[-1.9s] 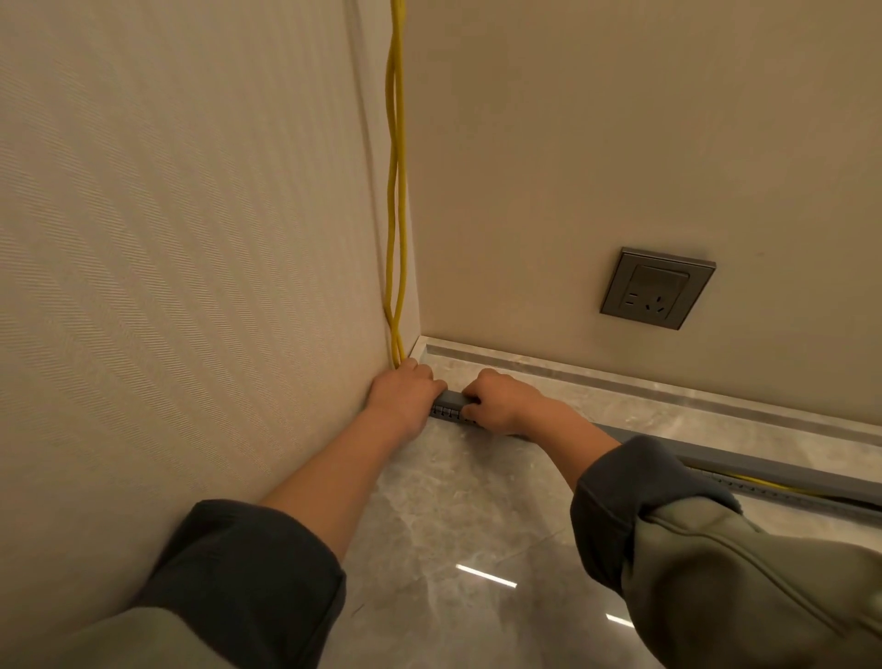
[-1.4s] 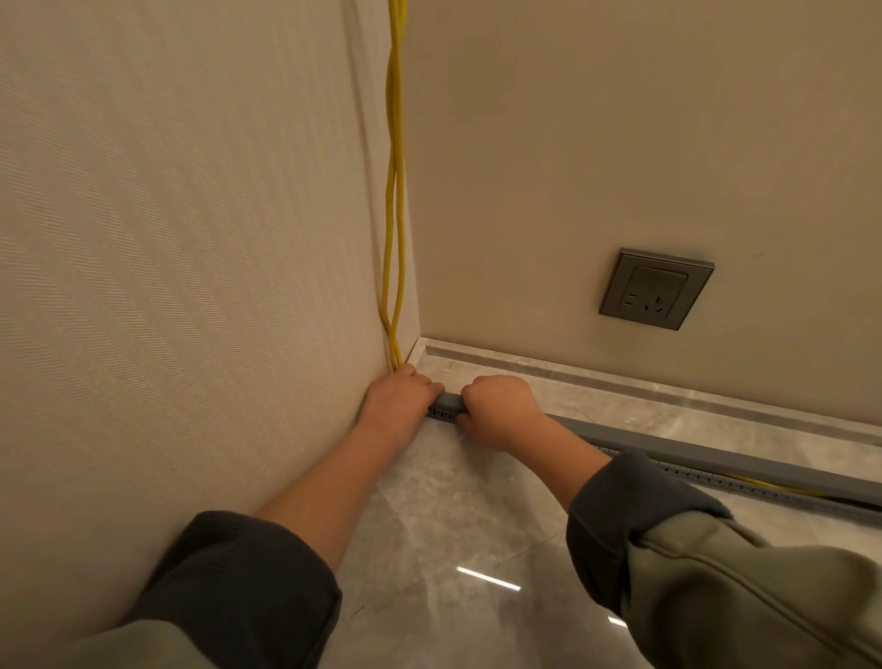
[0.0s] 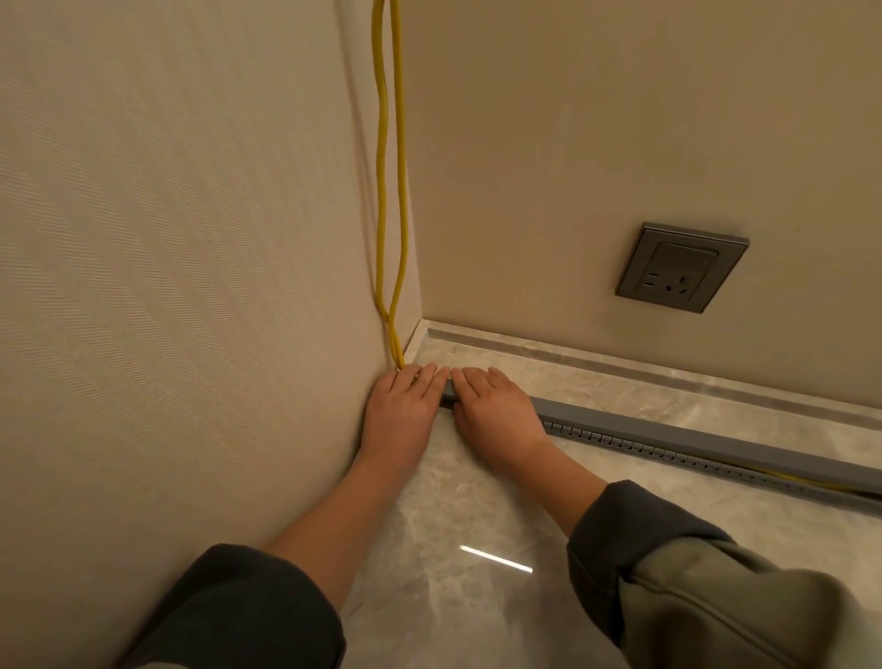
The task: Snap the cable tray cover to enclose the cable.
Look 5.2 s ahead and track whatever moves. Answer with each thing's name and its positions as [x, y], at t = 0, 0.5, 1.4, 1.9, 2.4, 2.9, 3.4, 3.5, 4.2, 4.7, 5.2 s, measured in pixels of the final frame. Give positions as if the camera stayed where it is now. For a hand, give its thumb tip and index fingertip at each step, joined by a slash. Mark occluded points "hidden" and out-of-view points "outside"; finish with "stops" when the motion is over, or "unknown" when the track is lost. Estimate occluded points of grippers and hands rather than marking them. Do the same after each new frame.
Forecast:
gray slotted cable tray with cover: [661, 441] [671, 451] [689, 458] [690, 458] [692, 459] [686, 458] [679, 456] [677, 457] [674, 456] stops
left hand: [427, 401]/[438, 376] [431, 413]/[434, 375] [427, 393]/[439, 375] [432, 389]/[447, 374] [442, 400]/[444, 376] [427, 393]/[438, 383] [418, 412]/[433, 392] [421, 405]/[435, 382] [420, 407]/[434, 390] stops
right hand: [463, 412]/[458, 378] [444, 420]/[452, 366] [478, 406]/[473, 398] [464, 397]/[464, 397] [459, 402]/[464, 397] [462, 396]/[462, 386] [458, 413]/[460, 398] [456, 416]/[463, 403] [450, 409]/[452, 405] stops

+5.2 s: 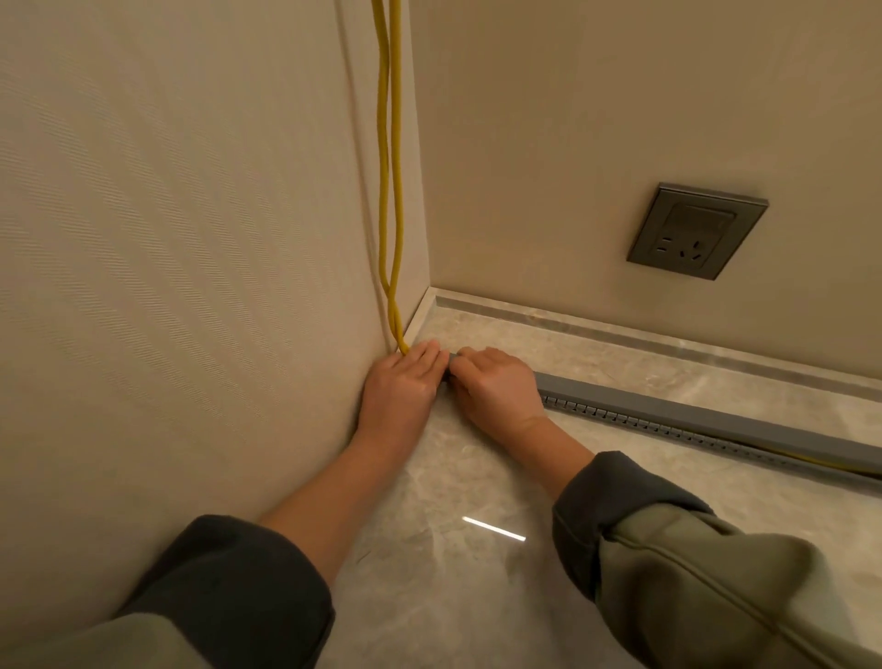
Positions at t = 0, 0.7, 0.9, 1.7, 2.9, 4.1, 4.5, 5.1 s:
gray slotted cable tray with cover: [675, 419] [698, 431] [692, 427] [671, 415] [724, 417] [729, 418] [735, 420] [724, 425]
left hand: [431, 377]/[439, 361] [434, 365]/[447, 350] [429, 371]/[451, 343] [443, 355]/[450, 344] [458, 335]/[463, 325] [456, 330]/[458, 316] [451, 333]/[452, 320] [452, 336]/[448, 319]
right hand: [462, 377]/[458, 372] [470, 378]/[461, 360] [466, 377]/[462, 360] [475, 362]/[456, 345] [481, 328]/[472, 340] [486, 317]/[476, 330] [469, 345]/[465, 338] [475, 348]/[466, 349]

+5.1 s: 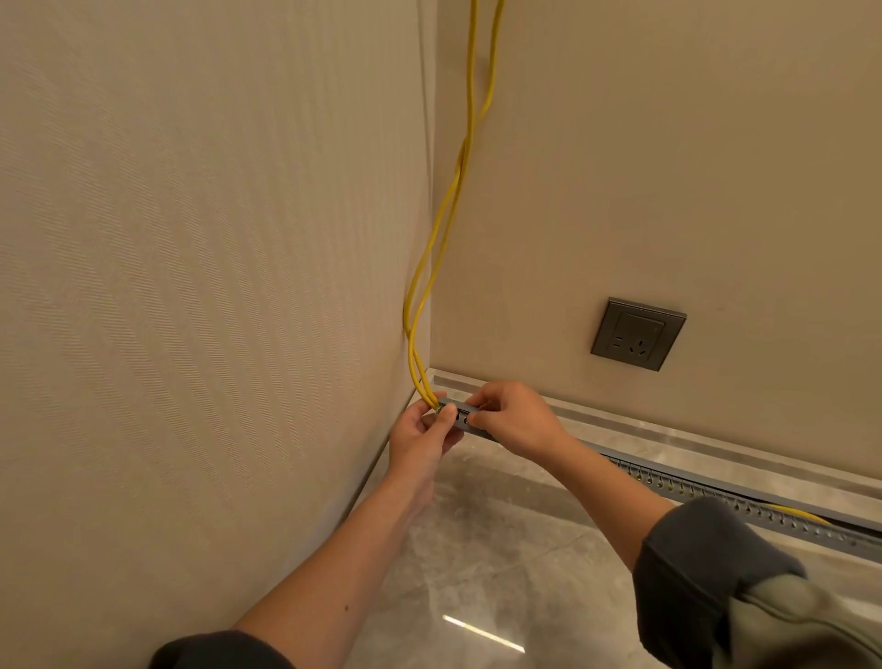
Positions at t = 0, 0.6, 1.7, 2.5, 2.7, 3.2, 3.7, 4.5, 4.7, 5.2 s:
gray slotted cable tray with cover: [668, 481] [667, 483] [667, 479] [666, 478] [668, 480] [670, 484] [668, 482] [671, 484] [688, 487] [756, 533]
left hand: [451, 405]/[449, 391] [452, 407]/[451, 397] [473, 415]/[464, 408] [486, 419]/[454, 401] [486, 421]/[457, 403] [483, 423]/[452, 406] [491, 424]/[462, 411] [488, 424]/[455, 412] [486, 422]/[454, 410] [526, 427]/[462, 404]
right hand: [470, 415]/[463, 416] [454, 421]/[468, 416] [471, 429]/[482, 424] [479, 430]/[485, 423] [483, 427]/[488, 424] [475, 431]/[484, 426] [488, 437]/[499, 434] [487, 431]/[489, 429] [505, 440]/[510, 430] [592, 498]/[572, 472]

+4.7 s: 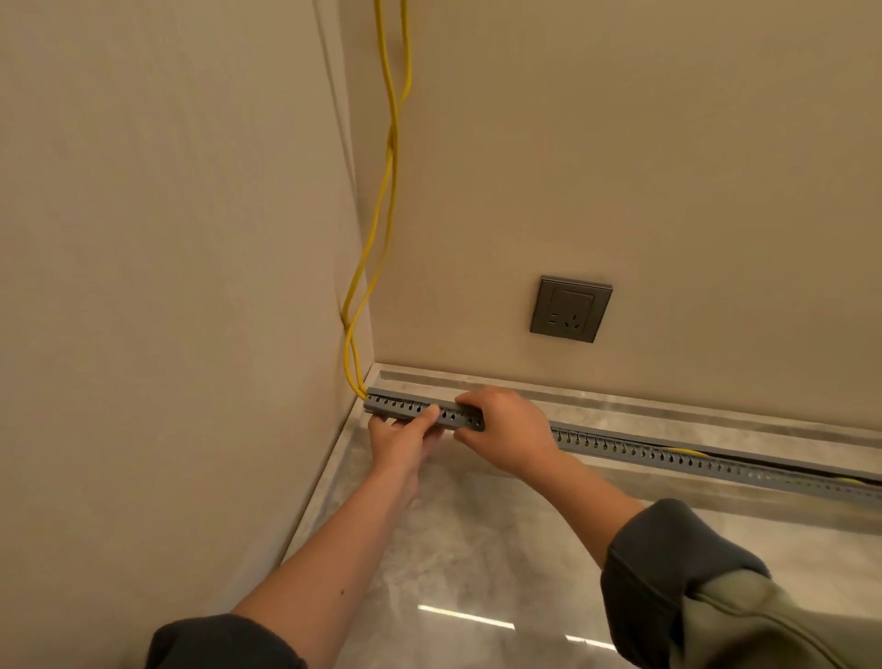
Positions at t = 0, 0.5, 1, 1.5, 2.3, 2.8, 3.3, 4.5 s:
gray slotted cable tray with cover: [627, 448] [688, 482] [757, 491] [752, 493] [732, 492] [726, 493] [724, 492] [734, 490]
left hand: [435, 411]/[403, 403] [474, 411]/[409, 396] [668, 495]/[660, 449] [668, 478]/[659, 465] [660, 492]/[659, 466] [665, 484]/[659, 462] [659, 498]/[659, 459] [790, 506]/[767, 464]
right hand: [454, 427]/[459, 416] [542, 471]/[523, 449] [705, 487]/[684, 477] [692, 484]/[690, 481] [691, 503]/[670, 467] [696, 502]/[690, 471] [702, 496]/[687, 461] [808, 508]/[785, 468]

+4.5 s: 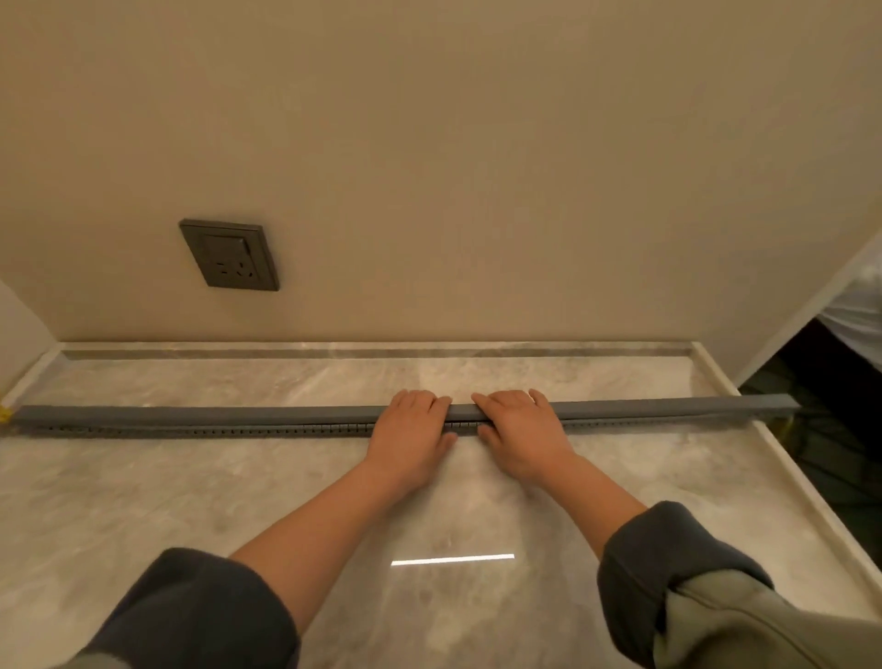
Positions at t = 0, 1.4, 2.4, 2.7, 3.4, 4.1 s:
gray slotted cable tray with cover: [420, 418] [454, 419] [508, 416] [529, 415] [534, 416] [482, 408]
left hand: [457, 425]/[450, 389] [579, 417]/[570, 392] [663, 422]/[647, 391] [696, 416]/[680, 396] [677, 429]/[669, 412] [571, 424]/[563, 387]
right hand: [479, 422]/[473, 389] [606, 418]/[591, 388] [677, 419]/[660, 384] [705, 417]/[690, 384] [717, 419]/[696, 402] [654, 417]/[646, 381]

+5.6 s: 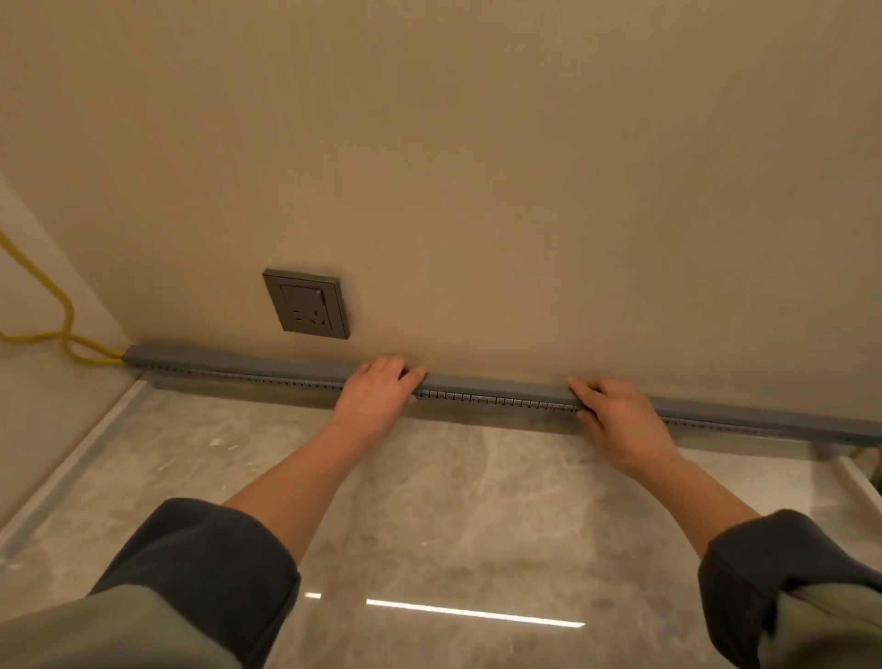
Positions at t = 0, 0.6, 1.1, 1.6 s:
left hand: [411, 395]/[418, 367] [409, 411]/[402, 391] [412, 408]/[409, 384] [426, 404]/[420, 378]
right hand: [585, 415]/[573, 380] [577, 410]/[577, 402] [567, 408]/[573, 391] [559, 404]/[564, 380]

